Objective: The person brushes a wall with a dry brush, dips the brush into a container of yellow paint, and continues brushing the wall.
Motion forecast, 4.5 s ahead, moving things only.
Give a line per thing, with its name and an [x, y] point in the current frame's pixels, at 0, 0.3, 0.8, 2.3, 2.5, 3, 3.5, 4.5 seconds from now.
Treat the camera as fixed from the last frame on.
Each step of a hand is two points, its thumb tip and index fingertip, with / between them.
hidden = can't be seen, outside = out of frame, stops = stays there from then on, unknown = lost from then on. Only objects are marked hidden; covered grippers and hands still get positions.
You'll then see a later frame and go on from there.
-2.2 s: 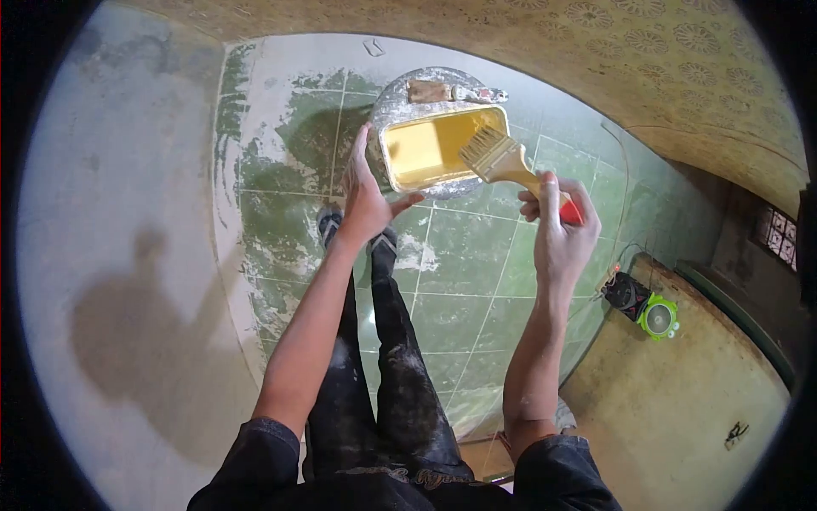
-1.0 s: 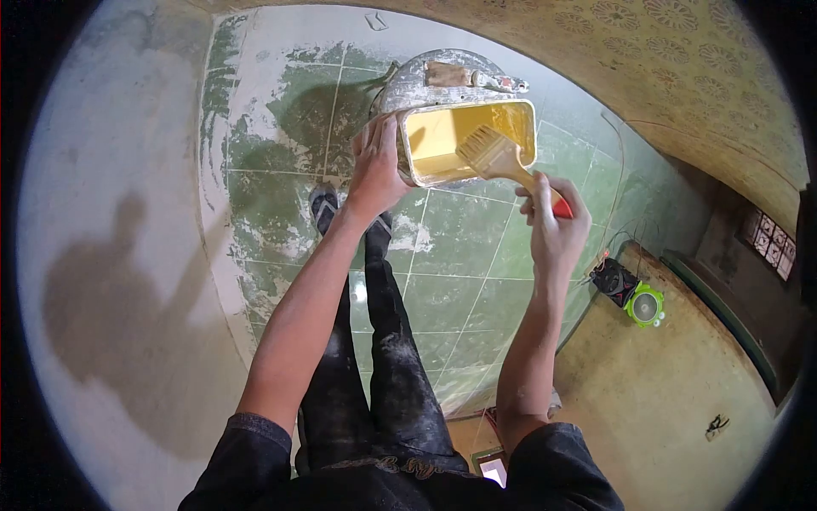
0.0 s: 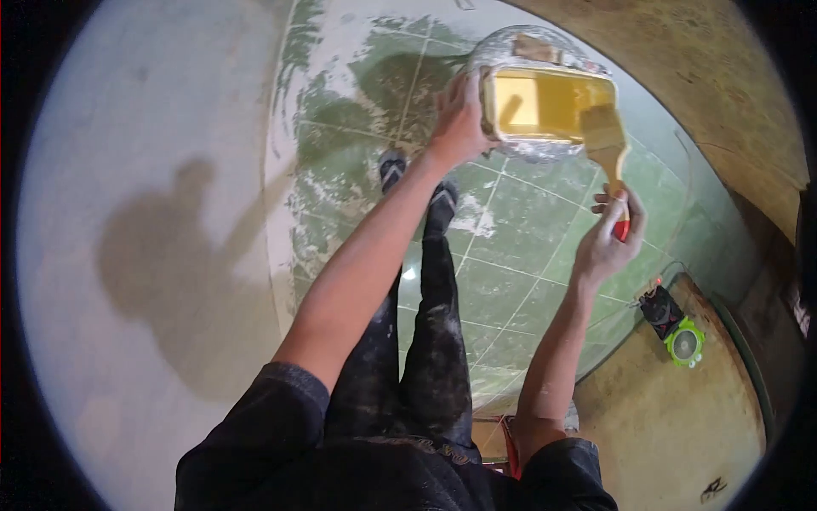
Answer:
wooden paintbrush with red-tipped handle: [609, 153] [608, 164] [365, 243] [270, 223] [272, 198] [273, 209] [274, 223] [272, 228]
left hand: [513, 141]/[481, 67] [452, 233]/[418, 175] [294, 350]/[285, 333] [272, 276]/[275, 268] stops
right hand: [614, 194]/[617, 184] [620, 210]/[620, 197] [382, 296]/[379, 273] [278, 225]/[277, 220] [277, 204]/[277, 198] [281, 217]/[279, 212] [281, 230]/[280, 225] [280, 234]/[279, 228]

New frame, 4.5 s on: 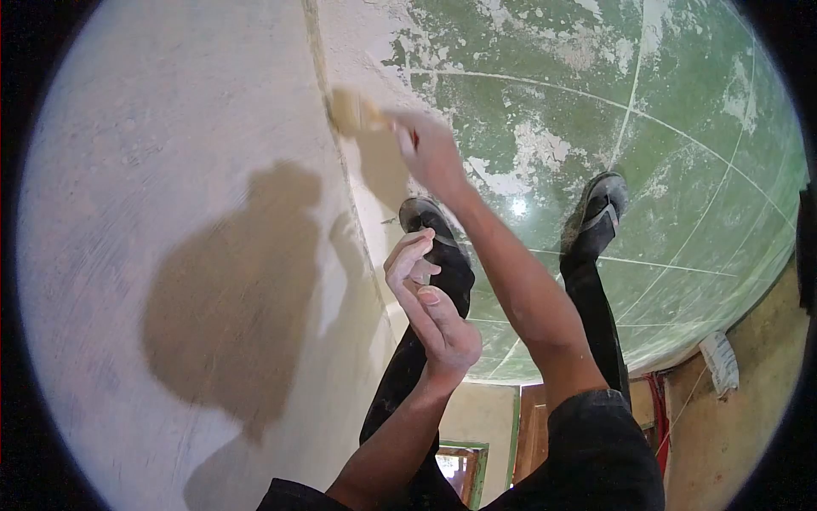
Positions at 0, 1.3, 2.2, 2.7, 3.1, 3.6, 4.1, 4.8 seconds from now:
wooden paintbrush with red-tipped handle: [366, 116] outside [350, 168] [345, 140] [358, 124] [364, 156] [356, 162] [372, 225]
left hand: [425, 285]/[421, 240] [409, 262]/[407, 213] [439, 276]/[437, 223] [450, 304]/[447, 247] [453, 323]/[452, 264] [450, 335]/[447, 281] [446, 343]/[447, 287] [450, 343]/[452, 287]
right hand: [397, 128]/[389, 113] [360, 7]/outside [381, 180]/[368, 167] [370, 150]/[363, 137] [385, 142]/[377, 126] [393, 177]/[384, 161] [387, 178]/[378, 162] [392, 228]/[384, 218]

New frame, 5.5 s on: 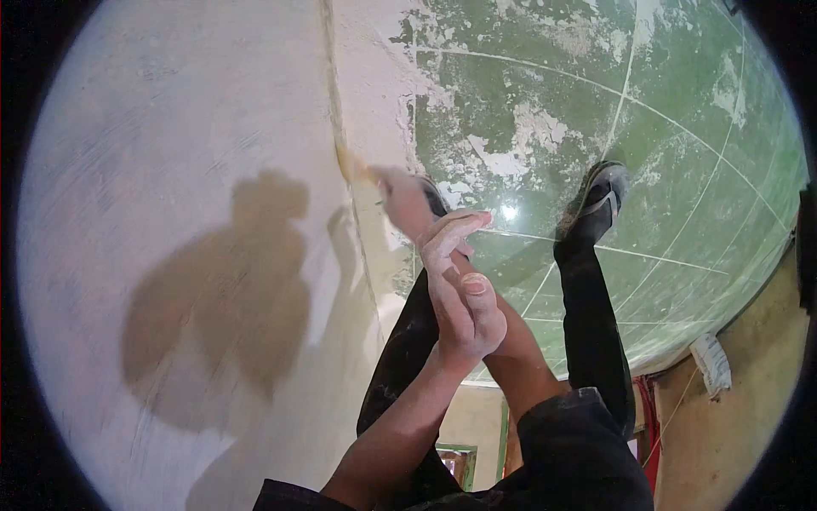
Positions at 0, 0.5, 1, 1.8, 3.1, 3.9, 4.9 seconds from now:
wooden paintbrush with red-tipped handle: [357, 170] [343, 127] [346, 130] [342, 74] [370, 212] [355, 161] [520, 257]
left hand: [472, 277]/[469, 218] [454, 293]/[455, 234] [458, 291]/[454, 228] [460, 271]/[456, 209] [492, 260]/[481, 197] [485, 286]/[473, 218] [528, 354]/[523, 335]
right hand: [388, 176]/[385, 162] [371, 151]/[363, 136] [381, 142]/[371, 130] [379, 106]/[370, 88] [392, 211]/[379, 199] [383, 187]/[372, 170] [548, 286]/[544, 268]

